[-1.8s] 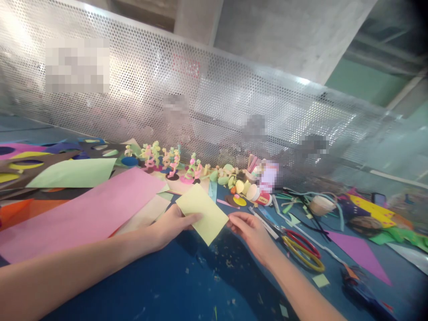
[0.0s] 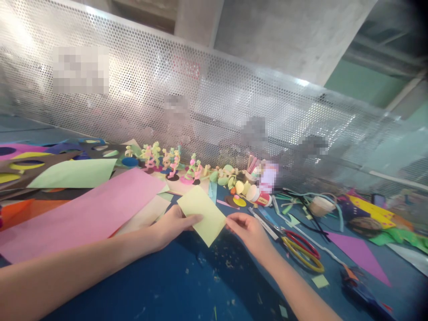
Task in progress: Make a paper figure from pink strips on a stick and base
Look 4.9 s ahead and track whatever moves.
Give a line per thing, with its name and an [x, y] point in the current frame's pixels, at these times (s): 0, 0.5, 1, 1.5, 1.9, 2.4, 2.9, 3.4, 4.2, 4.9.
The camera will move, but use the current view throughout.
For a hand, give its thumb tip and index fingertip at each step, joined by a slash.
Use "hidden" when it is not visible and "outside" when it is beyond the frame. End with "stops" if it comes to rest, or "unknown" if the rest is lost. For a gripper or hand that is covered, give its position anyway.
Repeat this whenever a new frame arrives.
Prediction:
pale yellow-green paper square: [203, 215] [202, 215] [204, 222] [185, 280] [191, 284] [194, 287] [193, 290] [197, 288] stops
left hand: [204, 216]/[206, 206] [204, 216]/[206, 207] [183, 190]/[205, 206] [213, 226]/[213, 257] [218, 246]/[215, 251] [217, 245]/[216, 250] [216, 241]/[213, 254] [214, 238]/[213, 250] [214, 242]/[214, 251] [215, 244]/[214, 249]
right hand: [228, 219]/[225, 223] [227, 220]/[224, 225] [229, 224]/[229, 227] [221, 263]/[222, 258] [215, 240]/[217, 244] [218, 238]/[217, 242] [215, 245]/[216, 246] [217, 240]/[216, 246] [217, 242]/[217, 248] [217, 242]/[218, 249]

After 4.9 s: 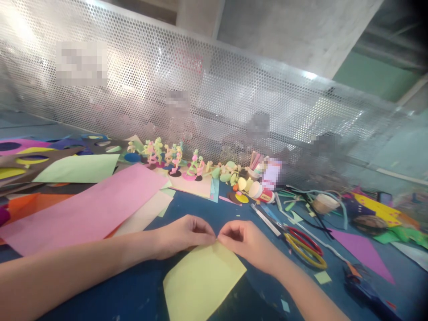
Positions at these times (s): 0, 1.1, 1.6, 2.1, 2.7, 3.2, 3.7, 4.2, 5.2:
pale yellow-green paper square: [202, 282] [204, 282] [204, 283] [204, 284] [206, 284] [207, 286] [208, 290] [209, 292] [210, 293]
left hand: [218, 239]/[216, 244] [217, 241]/[216, 243] [216, 242]/[216, 244] [218, 240]/[216, 244] [218, 239]/[217, 243] [218, 243]/[217, 245] [218, 247]/[215, 249] [215, 247]/[215, 248] [217, 253]/[217, 251]
right hand: [220, 238]/[221, 245] [223, 230]/[227, 248] [222, 236]/[223, 247] [221, 242]/[220, 246] [222, 240]/[222, 245] [222, 241]/[222, 248] [222, 244]/[220, 249] [222, 246]/[220, 251] [222, 246]/[222, 255]

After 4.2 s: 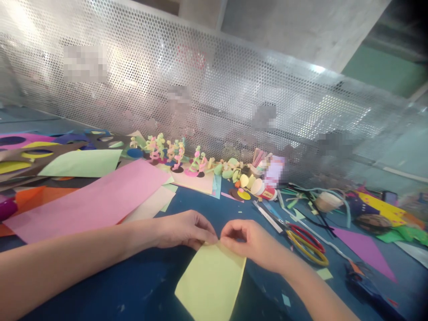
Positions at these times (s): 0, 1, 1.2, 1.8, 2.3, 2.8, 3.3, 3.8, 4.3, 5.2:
pale yellow-green paper square: [211, 284] [212, 285] [213, 286] [215, 288] [215, 287] [215, 287] [217, 283] [222, 279] [218, 279] [216, 280]
left hand: [217, 241]/[217, 242] [219, 247]/[219, 245] [219, 247]/[218, 246] [218, 248]/[218, 247] [219, 250]/[219, 245] [219, 248]/[219, 246] [219, 246]/[218, 245] [221, 241]/[220, 240] [220, 242]/[221, 243] [221, 245]/[219, 243]
right hand: [224, 241]/[222, 245] [224, 241]/[223, 250] [225, 244]/[225, 249] [225, 245]/[225, 252] [225, 239]/[229, 254] [226, 241]/[223, 248] [235, 240]/[228, 240] [236, 222]/[231, 231] [230, 234]/[227, 237] [231, 227]/[226, 238]

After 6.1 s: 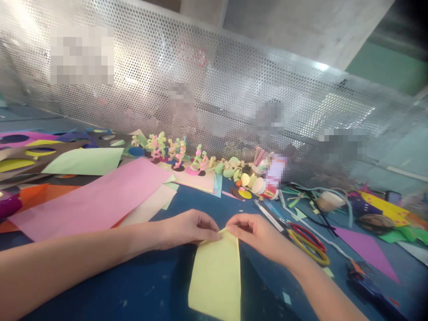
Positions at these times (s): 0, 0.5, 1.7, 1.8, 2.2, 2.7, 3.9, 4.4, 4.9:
pale yellow-green paper square: [216, 276] [215, 275] [203, 271] [202, 271] [203, 271] [204, 272] [203, 274] [204, 277] [203, 279]
left hand: [223, 237]/[222, 241] [223, 232]/[221, 242] [220, 230]/[218, 239] [221, 227]/[219, 237] [220, 225]/[215, 239] [220, 236]/[218, 241] stops
right hand: [230, 229]/[227, 234] [228, 230]/[223, 226] [223, 236]/[223, 239] [226, 233]/[224, 237] [223, 234]/[223, 240] [225, 236]/[224, 240] [226, 233]/[224, 243] [226, 234]/[224, 242] [226, 241]/[225, 245]

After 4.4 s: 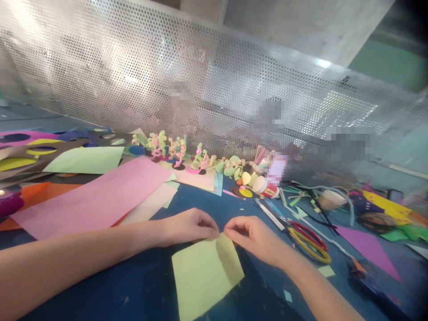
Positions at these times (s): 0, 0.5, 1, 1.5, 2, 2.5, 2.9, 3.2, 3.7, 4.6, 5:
pale yellow-green paper square: [205, 275] [204, 277] [204, 283] [202, 281] [203, 281] [201, 278] [199, 278] [198, 278] [198, 278] [197, 287] [196, 285]
left hand: [220, 234]/[220, 240] [219, 236]/[219, 243] [220, 241]/[218, 246] [218, 239]/[219, 245] [220, 244]/[219, 246] [221, 242]/[219, 244] [220, 243]/[218, 247] [219, 242]/[218, 247] [220, 242]/[218, 247] [220, 248]/[219, 251] [218, 244]/[218, 251]
right hand: [227, 232]/[225, 240] [227, 239]/[226, 243] [225, 243]/[225, 246] [227, 236]/[225, 247] [225, 242]/[226, 246] [225, 237]/[223, 246] [223, 242]/[225, 244] [224, 236]/[223, 244] [225, 238]/[224, 245] [221, 249]/[224, 249] [225, 244]/[222, 248]

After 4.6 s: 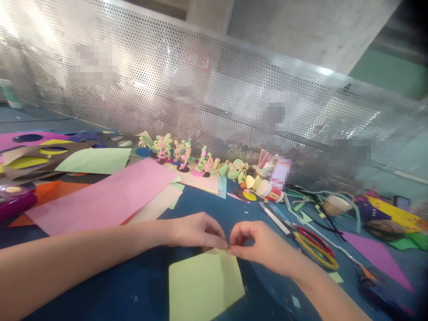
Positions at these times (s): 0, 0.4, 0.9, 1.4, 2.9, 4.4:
pale yellow-green paper square: [206, 287] [205, 285] [201, 281] [203, 281] [227, 202] [230, 213]
left hand: [228, 248]/[227, 252] [226, 245]/[226, 251] [227, 241]/[225, 250] [227, 244]/[224, 252] [228, 218]/[233, 205] [261, 186]/[254, 189]
right hand: [229, 250]/[231, 250] [233, 244]/[229, 249] [232, 249]/[231, 251] [231, 247]/[233, 250] [241, 208]/[239, 212] [259, 191]/[263, 188]

